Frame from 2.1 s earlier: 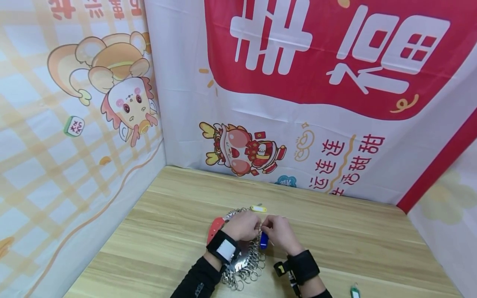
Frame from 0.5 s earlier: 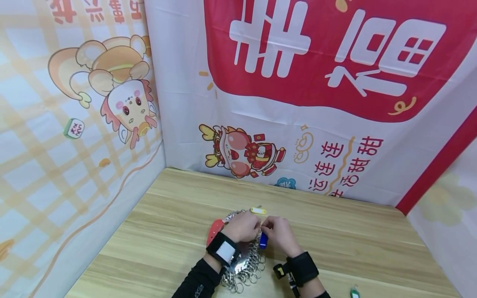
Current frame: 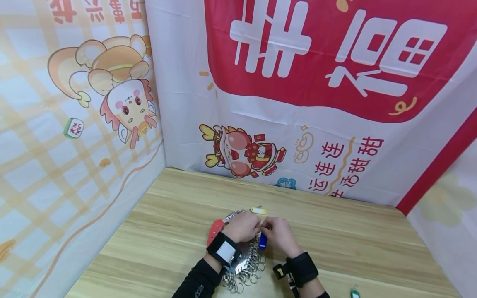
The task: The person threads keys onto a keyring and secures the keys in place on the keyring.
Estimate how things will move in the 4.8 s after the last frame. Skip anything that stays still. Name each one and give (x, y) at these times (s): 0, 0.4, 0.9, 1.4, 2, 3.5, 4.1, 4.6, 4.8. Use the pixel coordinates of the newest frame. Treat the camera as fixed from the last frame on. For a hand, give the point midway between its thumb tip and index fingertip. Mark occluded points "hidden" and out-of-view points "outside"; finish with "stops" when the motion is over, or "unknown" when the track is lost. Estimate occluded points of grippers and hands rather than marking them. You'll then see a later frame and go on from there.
key with blue tag: (263, 241) (263, 242) (263, 243) (263, 243) (262, 242) (264, 243) (278, 254) (276, 251) (275, 249)
right hand: (257, 229) (256, 229) (255, 229) (258, 230) (258, 228) (258, 230) (264, 244) stops

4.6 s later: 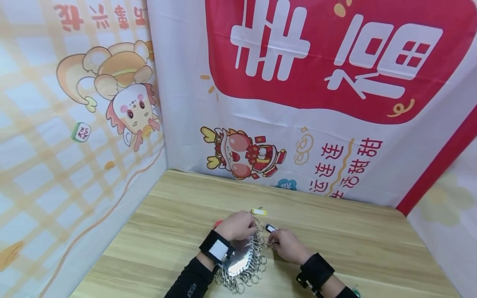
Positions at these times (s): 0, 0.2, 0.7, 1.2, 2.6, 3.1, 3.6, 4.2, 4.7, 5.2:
key with green tag: (356, 292) hidden hidden hidden hidden hidden outside (359, 297) (321, 264) (289, 248)
left hand: (251, 231) (248, 232) (242, 234) (244, 240) (256, 262) (257, 264) (258, 263) (259, 260) (258, 251) (257, 247)
right hand: (267, 244) (267, 245) (269, 242) (286, 246) (336, 276) (344, 282) (350, 285) (349, 278) (323, 253) (285, 235)

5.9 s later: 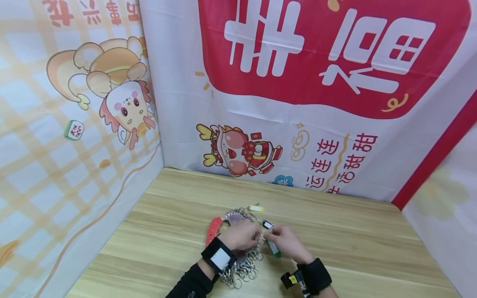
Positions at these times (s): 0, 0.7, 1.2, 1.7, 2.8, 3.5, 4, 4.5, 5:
key with green tag: (274, 248) (264, 252) (262, 257) (266, 255) stops
right hand: (261, 236) (255, 240) stops

